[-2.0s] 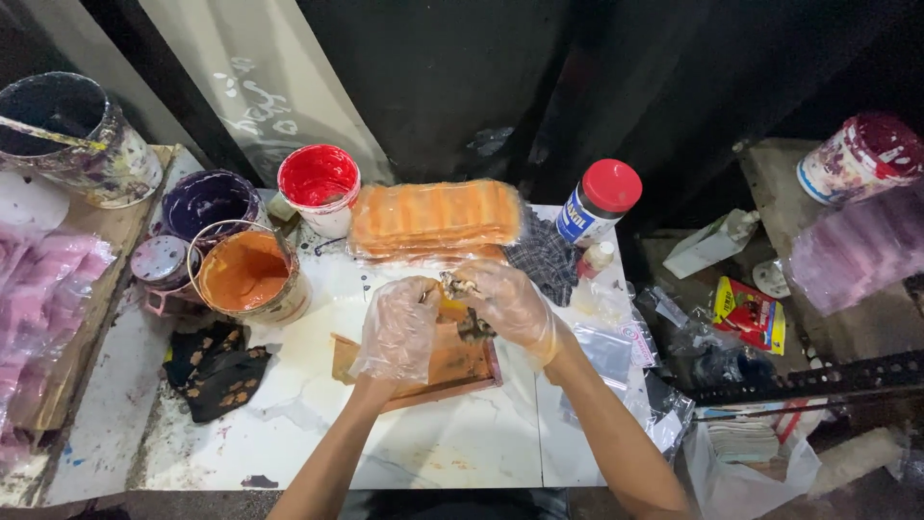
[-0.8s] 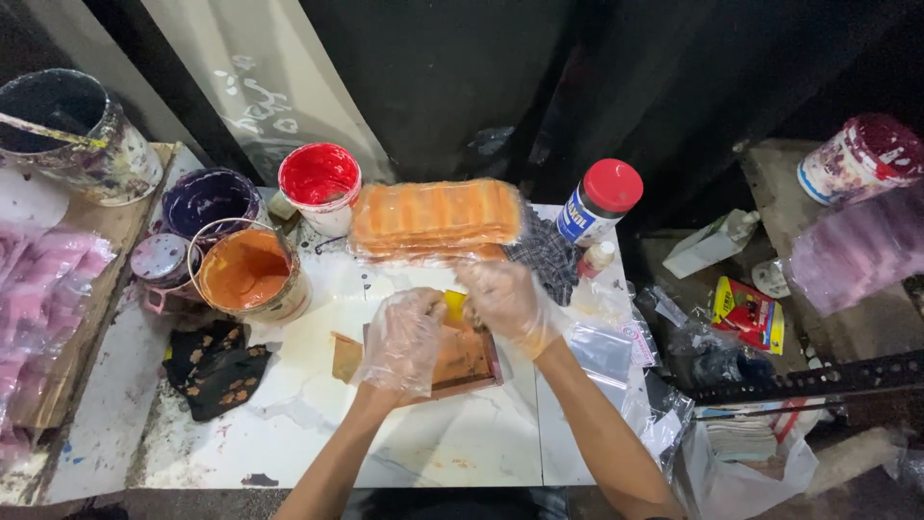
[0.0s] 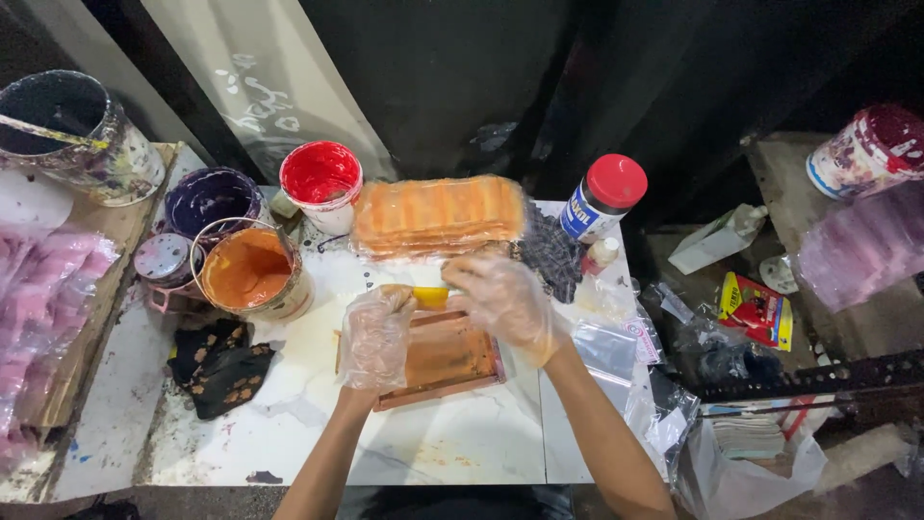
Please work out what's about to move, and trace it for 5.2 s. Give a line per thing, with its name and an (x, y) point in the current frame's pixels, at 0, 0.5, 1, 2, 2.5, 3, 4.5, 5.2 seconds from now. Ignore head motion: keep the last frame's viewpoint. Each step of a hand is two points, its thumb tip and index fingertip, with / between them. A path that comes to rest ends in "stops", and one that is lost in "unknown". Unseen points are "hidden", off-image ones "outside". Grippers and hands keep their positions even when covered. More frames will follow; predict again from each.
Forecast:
black and beige patterned rag: (494, 263) (495, 279) (495, 279) (474, 278) (502, 281) (553, 214) (556, 238) (556, 238)
small yellow squeegee: (430, 298) (440, 295) (415, 319) (422, 359) stops
wooden screen-printing frame: (437, 357) (437, 357) (431, 358) (432, 403) stops
left hand: (416, 301)/(419, 304) (384, 294)/(392, 295) (376, 340)/(366, 322) (373, 352)/(367, 353) (513, 305)/(499, 245) (545, 225)/(535, 227) (596, 275)/(592, 303) (594, 286)/(587, 307)
right hand: (446, 293)/(446, 276) (445, 294)/(444, 293) (423, 318)/(427, 320) (463, 291)/(486, 262) (524, 291)/(511, 274) (631, 278)/(635, 266) (600, 370)/(602, 378) (611, 356)/(610, 362)

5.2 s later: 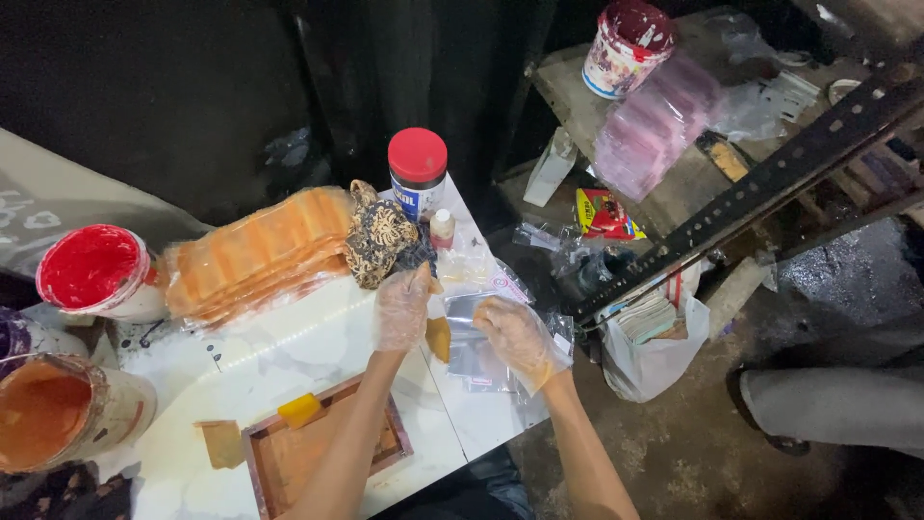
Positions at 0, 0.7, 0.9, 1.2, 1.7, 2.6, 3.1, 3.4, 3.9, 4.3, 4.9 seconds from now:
long clear plastic strip: (478, 335) (476, 328) (474, 325) (466, 325) (468, 325) (486, 310) (478, 322) (494, 313) (611, 282) (585, 298) (525, 319)
left hand: (431, 267)/(435, 289) (443, 275)/(445, 297) (454, 286)/(453, 304) (443, 281)/(444, 299) (437, 280)/(439, 296) (480, 294)/(472, 296) (478, 298)/(466, 305) (466, 293)/(450, 304) (390, 299)/(393, 304) (355, 300)/(339, 298) (457, 263)/(461, 270)
right hand: (473, 324)/(473, 331) (481, 320)/(480, 325) (489, 316)/(487, 323) (476, 344)/(472, 348) (479, 335)/(481, 345) (513, 294)/(510, 291) (479, 308)/(479, 312) (527, 288)/(522, 305) (769, 272)/(790, 265) (780, 261)/(766, 262) (625, 237)/(624, 244)

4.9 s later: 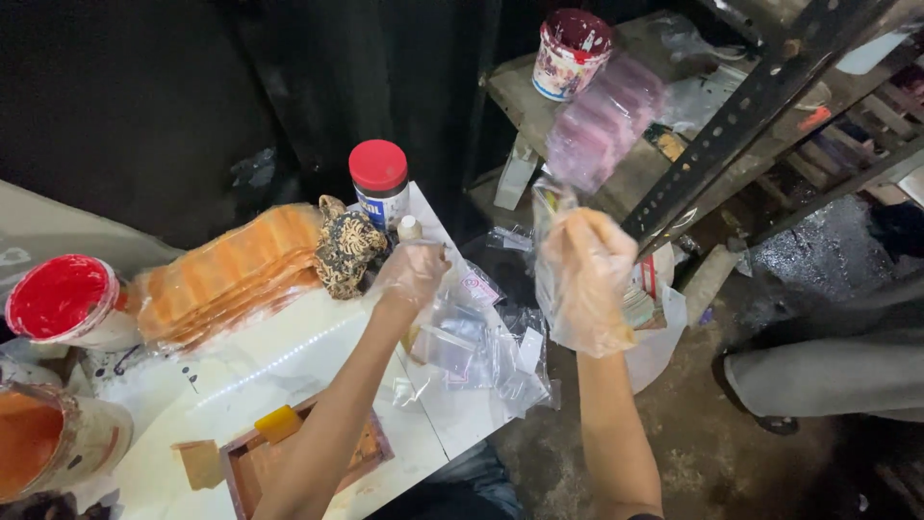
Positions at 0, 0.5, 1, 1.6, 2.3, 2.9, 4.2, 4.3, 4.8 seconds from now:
long clear plastic strip: (491, 311) (478, 315) (424, 295) (256, 341) (288, 360) (292, 355) (280, 372) stops
left hand: (428, 266)/(433, 273) (453, 248)/(444, 243) (380, 258)/(370, 180) (197, 300)/(197, 312) (195, 395)/(198, 401) (222, 381)/(221, 383) (185, 413)/(176, 408) (177, 417)/(173, 409) (173, 413)/(176, 407)
right hand: (561, 217)/(560, 223) (506, 231)/(505, 234) (433, 245)/(438, 247) (289, 363)/(268, 359) (346, 318)/(342, 316) (336, 321)/(331, 312) (327, 326)/(324, 309) stops

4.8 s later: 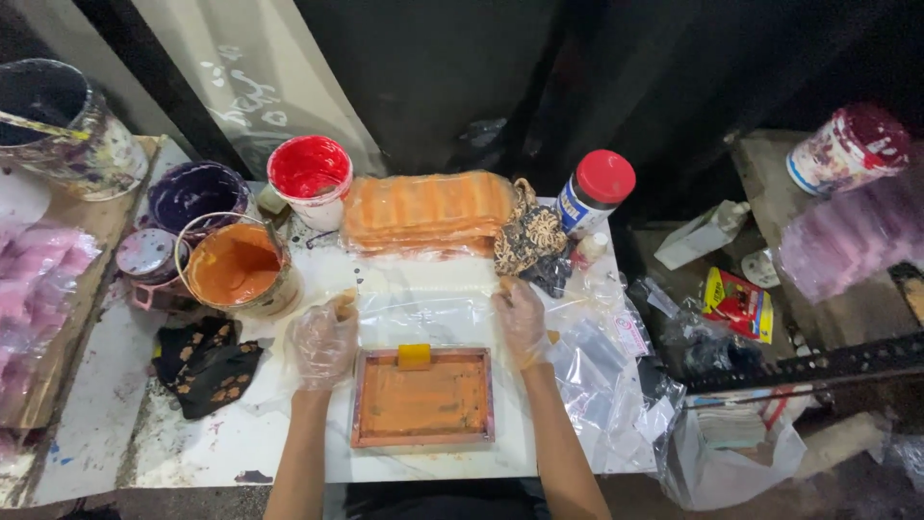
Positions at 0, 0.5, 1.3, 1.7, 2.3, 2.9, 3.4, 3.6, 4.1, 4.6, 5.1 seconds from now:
small yellow squeegee: (414, 355) (414, 355) (414, 355) (414, 355) (414, 355) (415, 363) (429, 350) (459, 295) (463, 279) (457, 296) (458, 284)
wooden screen-printing frame: (423, 397) (423, 397) (423, 397) (423, 397) (423, 397) (422, 403) (422, 394) (434, 333) (431, 305) (426, 319) (428, 323)
long clear plastic strip: (426, 313) (433, 313) (429, 320) (424, 314) (423, 310) (453, 319) stops
left hand: (345, 303)/(351, 300) (340, 302)/(337, 295) (373, 339)/(371, 341) (363, 315)/(364, 305) (372, 317)/(382, 295) (305, 287)/(321, 298) (309, 281)/(328, 285) (316, 280)/(336, 276) (401, 299)/(393, 303) (386, 312)/(379, 308) (394, 314)/(386, 310)
right hand: (491, 293)/(497, 285) (553, 294)/(544, 298) (471, 344)/(484, 354) (478, 322)/(474, 311) (452, 333)/(440, 303) (436, 362)/(444, 365) (453, 357)/(459, 363) (473, 318)/(480, 328) (468, 309)/(472, 314) (462, 304)/(468, 293) (458, 294)/(457, 297)

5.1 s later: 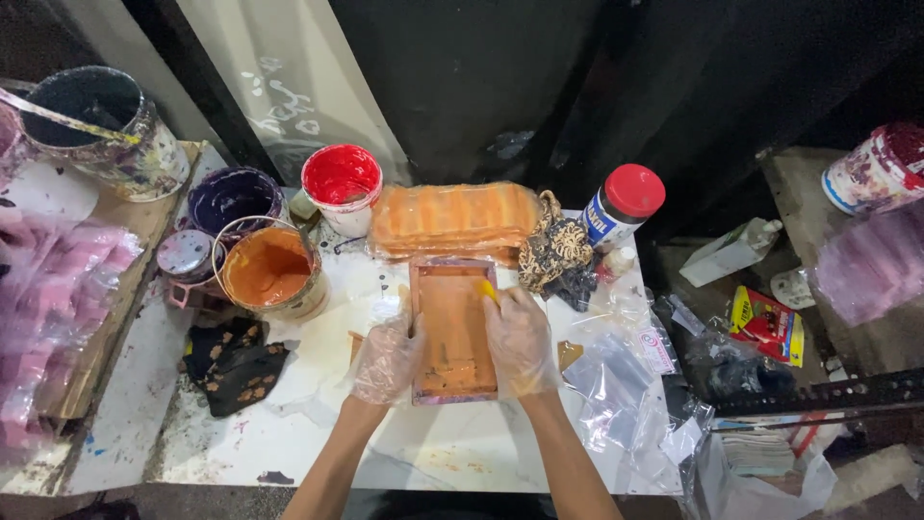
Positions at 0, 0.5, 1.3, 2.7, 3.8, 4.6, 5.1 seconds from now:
small yellow squeegee: (488, 292) (501, 234) (411, 285) (409, 280) (384, 335) (382, 347) (399, 299)
wooden screen-printing frame: (455, 329) (464, 273) (386, 321) stops
left hand: (424, 318)/(415, 314) (431, 258)/(413, 280) (357, 307)/(342, 313) (352, 308)/(346, 314) (357, 307)/(351, 329) (354, 315)/(355, 336) (356, 298)/(352, 325)
right hand: (486, 302)/(486, 304) (505, 241)/(503, 234) (412, 285)/(409, 288) (413, 282)/(411, 284) (395, 338)/(399, 344) (395, 343)/(407, 355) (400, 304)/(404, 309)

